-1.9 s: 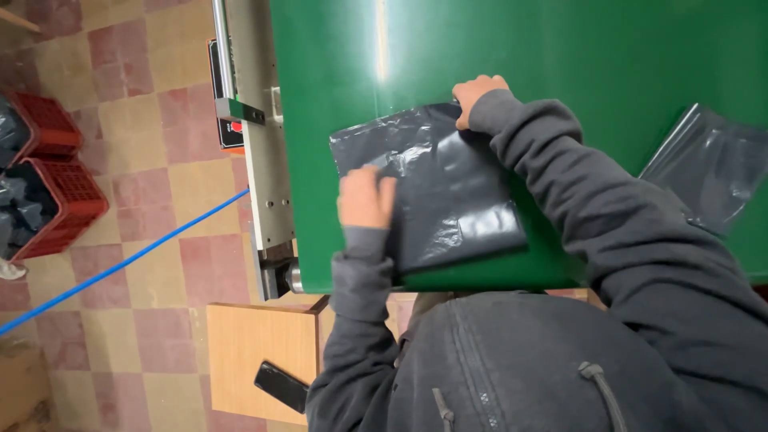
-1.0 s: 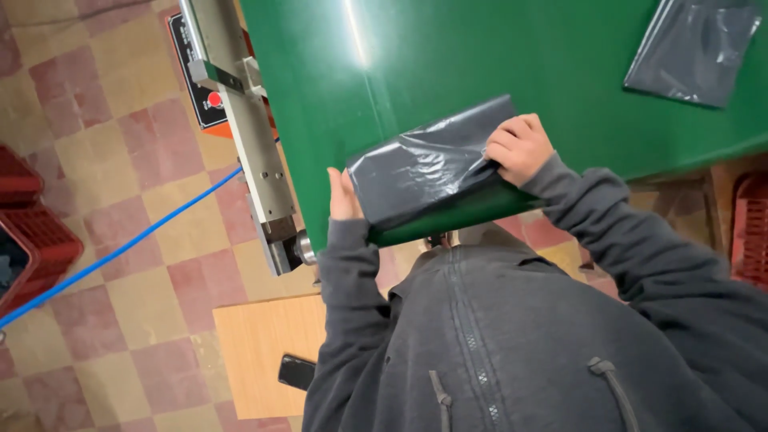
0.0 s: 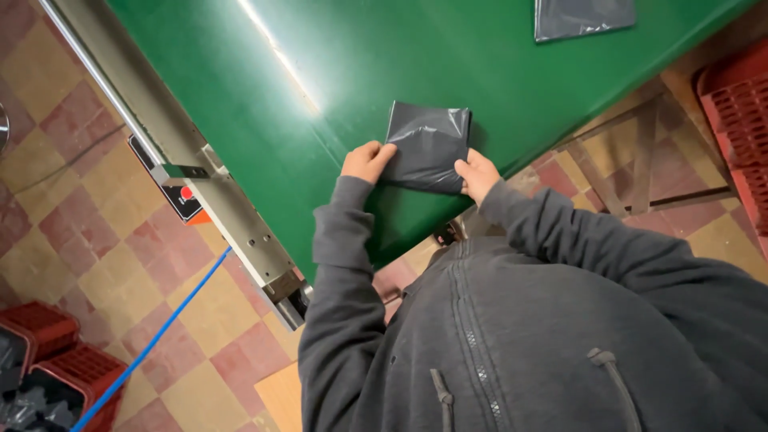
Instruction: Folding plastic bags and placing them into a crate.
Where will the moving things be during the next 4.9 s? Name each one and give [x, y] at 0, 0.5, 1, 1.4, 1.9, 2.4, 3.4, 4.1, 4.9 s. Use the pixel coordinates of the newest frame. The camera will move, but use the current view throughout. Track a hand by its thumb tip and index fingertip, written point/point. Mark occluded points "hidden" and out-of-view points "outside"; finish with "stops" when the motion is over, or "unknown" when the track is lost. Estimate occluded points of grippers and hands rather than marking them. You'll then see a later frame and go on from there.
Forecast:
dark gray plastic bag: [427, 146] [509, 103] [577, 54] outside outside [626, 4] outside outside outside
dark gray plastic bag: [584, 17] [584, 17] outside outside [513, 1] [634, 1] [763, 94] hidden hidden
dark gray plastic bag: hidden hidden hidden hidden hidden hidden hidden outside [335, 113]
left hand: [395, 149]/[384, 163] [477, 109]/[465, 105] [501, 19]/[482, 27] [486, 7]/[474, 10] outside outside [671, 145]/[674, 123] [482, 203]/[488, 206] [360, 224]/[374, 205]
right hand: [457, 162]/[453, 154] [538, 93]/[546, 83] [631, 29]/[641, 24] outside outside outside outside outside [585, 27]/[589, 47]

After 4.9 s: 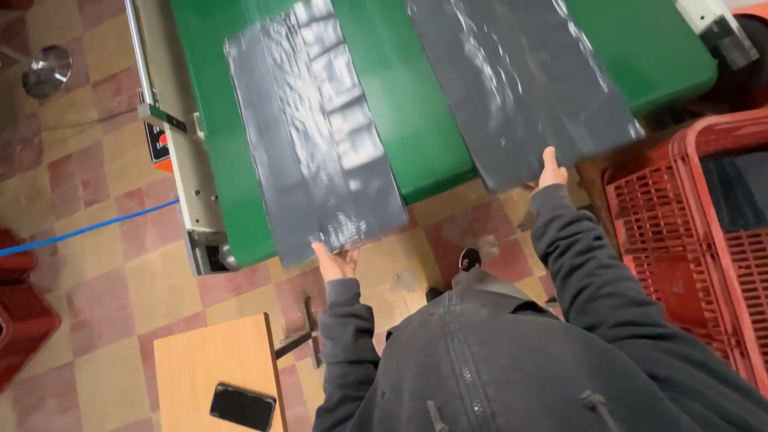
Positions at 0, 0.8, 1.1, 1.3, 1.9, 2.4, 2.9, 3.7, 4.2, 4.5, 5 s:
dark gray plastic bag: [314, 132] [291, 125] [280, 113] [275, 124] [275, 124] [275, 124] [275, 124] [275, 124] [275, 124] [267, 154] [296, 150]
dark gray plastic bag: [522, 78] [483, 52] [461, 57] [443, 63] [445, 77] [452, 96] [470, 89] [500, 124] [506, 121] [513, 126] [540, 118]
left hand: [307, 240]/[330, 232] [261, 201]/[272, 197] [275, 142]/[266, 151] [347, 107]/[333, 105] [465, 96]/[460, 73] [363, 104]/[407, 105] [439, 157]/[423, 139] [470, 110]/[453, 117] [466, 120]/[461, 118] [282, 140]/[268, 118] [286, 162]/[275, 140]
right hand: [547, 142]/[554, 163] [524, 55]/[527, 47] [443, 6]/[445, 31] [471, 3]/[473, 4] [467, 40]/[465, 24] [504, 80]/[494, 67] [522, 95]/[518, 94] [514, 141]/[514, 138] [456, 128]/[468, 103] [470, 131]/[480, 105] [300, 134]/[289, 102]

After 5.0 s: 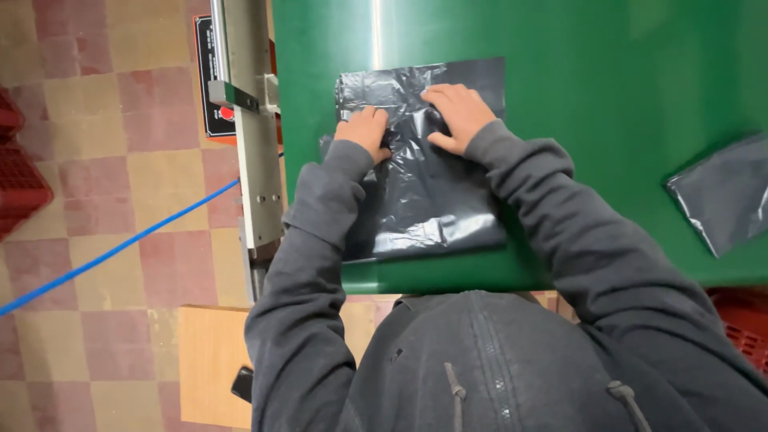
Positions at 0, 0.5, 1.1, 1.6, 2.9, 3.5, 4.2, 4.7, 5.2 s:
dark gray plastic bag: [420, 162] [413, 163] [419, 136] [422, 131] [417, 182] [476, 222] [616, 228] [738, 191] [731, 200]
dark gray plastic bag: [724, 194] [724, 194] [724, 194] [724, 194] [724, 194] [724, 194] [724, 194] [667, 180] [657, 173]
left hand: [388, 157]/[381, 125] [384, 159]/[380, 139] [349, 112]/[339, 84] [345, 96]/[331, 82] [377, 221]/[370, 208] [447, 187]/[457, 218] [579, 233]/[568, 225] [715, 153]/[686, 146] [689, 165]/[659, 151]
right hand: [427, 140]/[425, 94] [413, 150]/[401, 104] [465, 97]/[462, 84] [466, 80]/[468, 40] [466, 217]/[454, 193] [482, 270]/[452, 256] [601, 233]/[617, 226] [759, 203]/outside [761, 208]/outside

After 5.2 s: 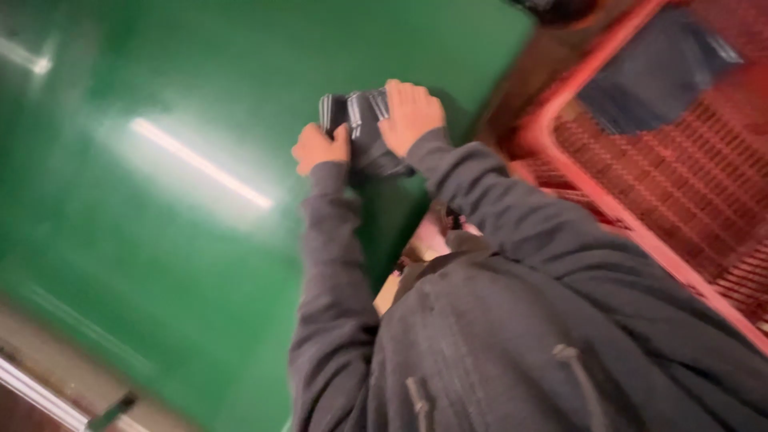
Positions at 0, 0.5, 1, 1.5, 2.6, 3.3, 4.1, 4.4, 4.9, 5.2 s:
dark gray plastic bag: [366, 132] [599, 128] [647, 140] [636, 128] hidden hidden hidden hidden [684, 88] [684, 88]
dark gray plastic bag: [364, 134] [557, 128] [626, 145] [614, 135] hidden hidden hidden hidden hidden hidden
dark gray plastic bag: hidden hidden hidden hidden hidden hidden [69, 235] [69, 235] [255, 276] [234, 294]
dark gray plastic bag: hidden hidden hidden hidden hidden hidden [219, 73] [219, 73] [388, 110] [324, 122]
left hand: [343, 127]/[324, 136] [509, 208]/[502, 201] [429, 206]/[418, 193] [427, 206]/[420, 192] [287, 351]/[308, 334] [348, 354]/[291, 318] [356, 261]/[333, 251] [333, 232]/[306, 228] [371, 259]/[324, 243] [445, 198]/[439, 177]
right hand: [388, 115]/[394, 91] [658, 122]/[700, 78] [680, 146]/[687, 139] [691, 122]/[697, 120] outside [283, 318]/[255, 377] [478, 129]/[475, 148] [494, 126]/[492, 140] [517, 134]/[537, 122] [496, 140]/[505, 124]

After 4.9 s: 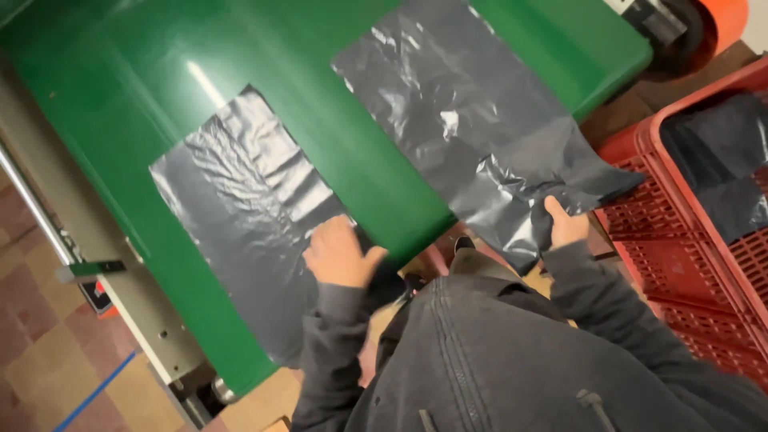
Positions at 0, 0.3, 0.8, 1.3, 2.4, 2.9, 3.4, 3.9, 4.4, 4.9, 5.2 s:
dark gray plastic bag: [264, 228] [228, 240] [228, 240] [228, 240] [228, 240] [228, 240] [228, 240] [228, 240] [271, 233] [285, 243] [284, 243]
dark gray plastic bag: [468, 126] [449, 112] [390, 79] [402, 98] [436, 119] [426, 128] [447, 125] [440, 143] [448, 100] stops
left hand: [383, 251]/[346, 221] [482, 218]/[486, 198] [328, 86]/[321, 87] [337, 96]/[330, 105] [397, 130]/[371, 110] [407, 194]/[387, 169] [394, 119]/[411, 143] [377, 182]/[364, 177] [237, 349]/[237, 350] [254, 309]/[261, 315] [258, 313]/[256, 312]
right hand: [541, 193]/[560, 190] [537, 188]/[548, 178] [430, 42]/[437, 36] [412, 37]/[402, 3] [426, 139]/[419, 105] [436, 129]/[431, 89] [460, 160]/[461, 160] [461, 155]/[472, 147] [371, 270]/[384, 259] [361, 249]/[364, 257] [361, 251]/[360, 246]

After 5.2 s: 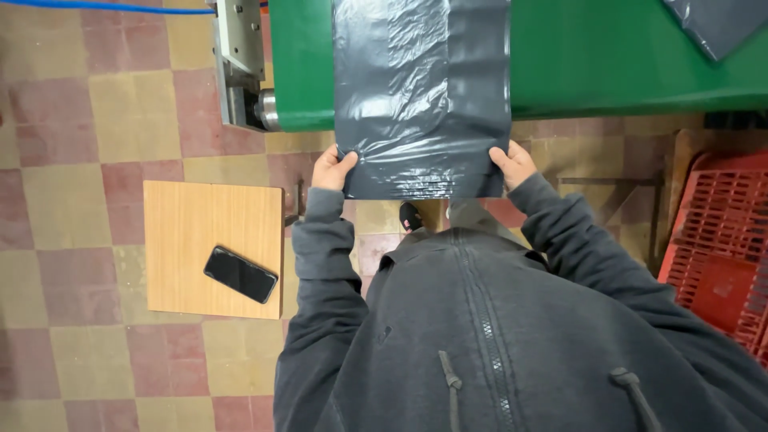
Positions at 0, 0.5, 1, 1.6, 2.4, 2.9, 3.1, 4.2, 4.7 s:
dark gray plastic bag: [422, 94] [425, 99] [426, 100] [451, 64] [414, 43] [427, 47] [427, 64] [458, 73] [516, 75]
left hand: [353, 154]/[350, 151] [357, 162]/[357, 163] [361, 167]/[360, 166] [360, 170]/[371, 141] outside outside [320, 33]/[344, 36] [441, 40]/[426, 46] [520, 42]/[516, 35]
right hand: [492, 147]/[490, 142] [497, 144]/[494, 142] [497, 148]/[495, 140] [582, 130]/[564, 118] outside outside [514, 48]/[499, 46] [478, 100]/[478, 97] [543, 82]/[552, 85]

